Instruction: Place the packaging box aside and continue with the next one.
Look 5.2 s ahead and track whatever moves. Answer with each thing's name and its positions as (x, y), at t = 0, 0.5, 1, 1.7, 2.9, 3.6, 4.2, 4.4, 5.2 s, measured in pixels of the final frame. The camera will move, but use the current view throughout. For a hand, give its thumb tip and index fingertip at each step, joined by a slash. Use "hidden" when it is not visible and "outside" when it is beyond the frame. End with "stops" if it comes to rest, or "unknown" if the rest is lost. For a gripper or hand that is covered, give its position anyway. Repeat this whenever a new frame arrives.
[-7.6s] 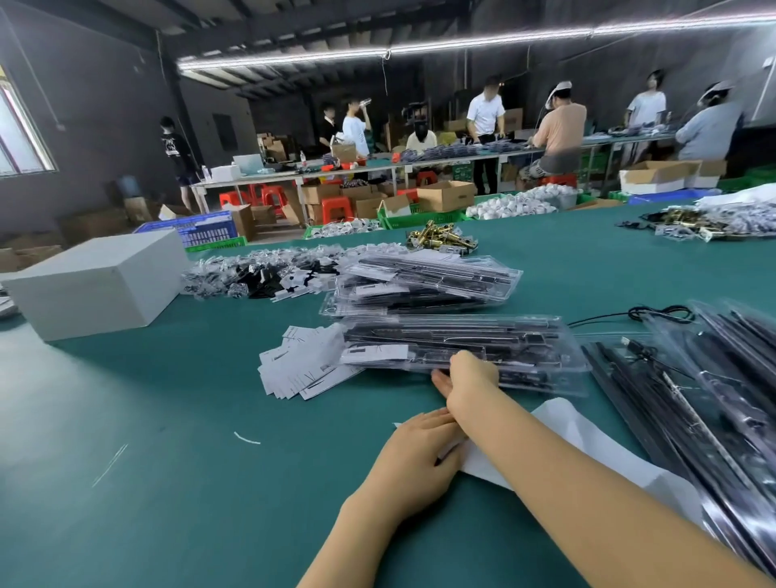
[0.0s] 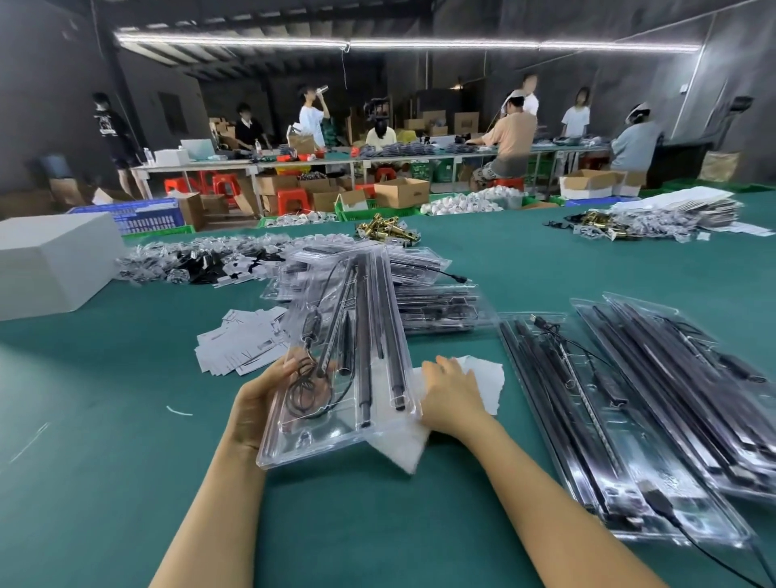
clear blister pack with black rods: hidden hidden (348, 351) (384, 351) (387, 326) (428, 338) (473, 337) (475, 342) (471, 346)
white wiping cloth: hidden (442, 414) (421, 408) stops
black USB cable: hidden hidden (426, 268) (304, 283) (191, 387) (266, 391) (304, 389) (309, 395) (335, 397)

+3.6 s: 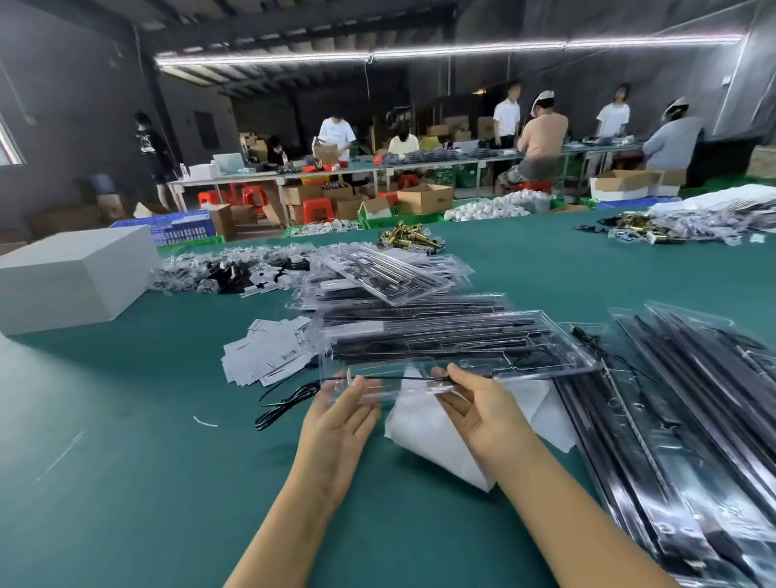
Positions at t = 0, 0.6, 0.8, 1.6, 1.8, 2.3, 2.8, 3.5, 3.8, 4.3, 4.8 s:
clear blister pack with black rods: (455, 352) (502, 350) (504, 355) (502, 361) stops
black USB cable: (289, 404) (327, 401) (332, 408) (358, 413) (365, 410) (372, 393) (349, 386) (406, 378) (397, 387) (390, 394) (399, 401)
left hand: (363, 383)/(361, 374) (270, 384)/(276, 379) (281, 383)/(273, 376) (346, 372)/(341, 366) (338, 368)/(337, 358) (372, 423)/(379, 424) (378, 406)/(375, 396) (347, 379)/(343, 344) (355, 371)/(365, 371) (353, 371)/(375, 385) (388, 388)/(395, 376)
right hand: (440, 370)/(438, 372) (485, 363)/(490, 371) (488, 375)/(508, 381) (352, 436)/(351, 391) (360, 411)/(360, 403) (366, 391)/(365, 394) (373, 395)/(364, 376) (404, 385)/(395, 396) (397, 396)/(383, 389) (375, 391)/(379, 393) (392, 383)/(395, 383)

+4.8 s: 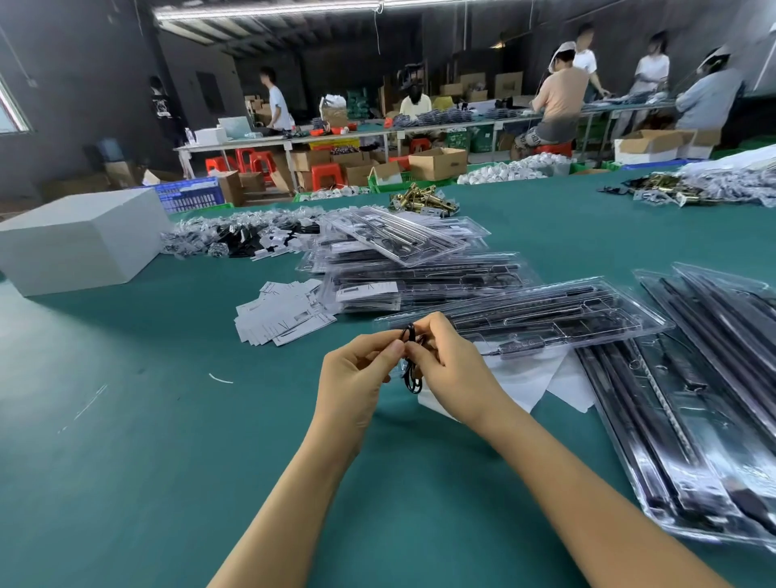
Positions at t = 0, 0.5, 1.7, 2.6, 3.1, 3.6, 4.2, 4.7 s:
black USB cable: (412, 359) (413, 370) (439, 343) (432, 348) (436, 334) (440, 339) (432, 341) (422, 345)
left hand: (401, 346)/(408, 333) (417, 344)/(422, 332) (417, 365)/(426, 346) (420, 367)/(427, 347) (418, 366)/(429, 338) (400, 366)/(404, 365) (389, 355)/(370, 356) (397, 362)/(399, 345)
right hand: (405, 341)/(408, 341) (420, 329)/(403, 346) (455, 317)/(447, 321) (450, 319)/(445, 329) (426, 336)/(423, 345) (438, 331)/(434, 339) (427, 342)/(420, 355) (417, 345)/(418, 366)

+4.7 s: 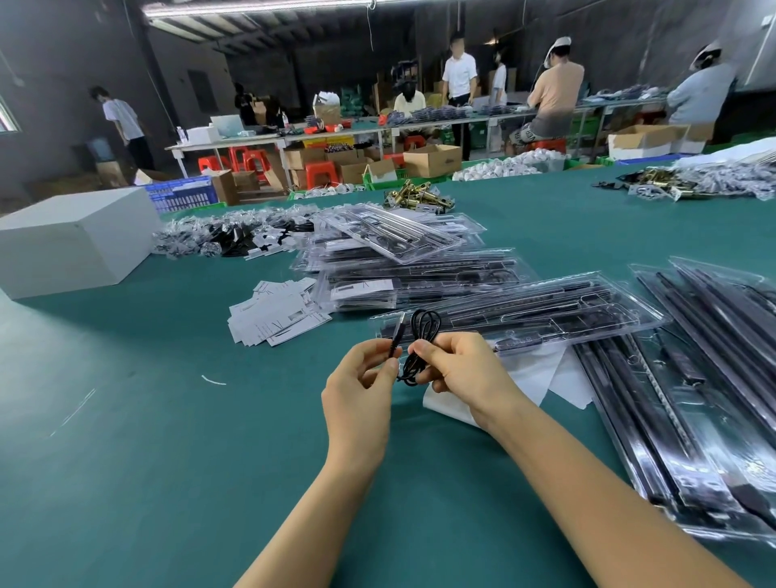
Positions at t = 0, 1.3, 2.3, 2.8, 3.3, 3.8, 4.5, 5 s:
black USB cable: (420, 343) (446, 337) (461, 341) (432, 360) (431, 367) (435, 366) (430, 365) (431, 381)
left hand: (394, 361)/(395, 344) (380, 358)/(398, 344) (440, 370)/(449, 361) (405, 367)/(414, 372) (411, 365)/(423, 374) (424, 377)/(433, 379) (417, 379)/(426, 366) (424, 391)/(437, 377)
right hand: (414, 344)/(416, 365) (444, 320)/(432, 342) (459, 324)/(441, 342) (429, 341)/(428, 354) (429, 359)/(418, 371) (427, 361)/(414, 368) (465, 358)/(444, 339) (436, 392)/(428, 383)

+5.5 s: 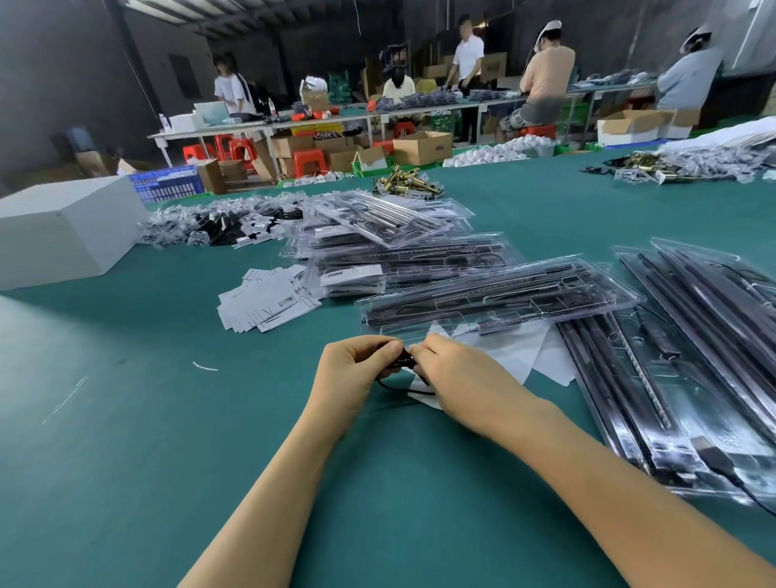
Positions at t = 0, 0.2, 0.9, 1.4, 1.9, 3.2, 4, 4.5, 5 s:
clear blister pack with black rods: (500, 298) (500, 298) (500, 298) (500, 298) (496, 301) (416, 298) (411, 312) stops
black USB cable: (403, 363) (400, 361) (409, 358) (451, 329) (481, 342) (481, 317) (464, 325) (461, 325) (447, 335)
left hand: (398, 344)/(409, 347) (396, 343)/(405, 337) (400, 347)/(414, 344) (392, 334)/(398, 315) (385, 349)/(378, 353) (408, 420)/(425, 409) (400, 427)/(416, 387) (412, 346)/(400, 365) (407, 344)/(399, 367)
right hand: (413, 363)/(408, 354) (417, 368)/(410, 356) (399, 360)/(418, 351) (439, 321)/(456, 355) (474, 324)/(471, 336) (478, 299)/(473, 315) (460, 309)/(461, 339) (463, 308)/(478, 316) (461, 313)/(463, 336)

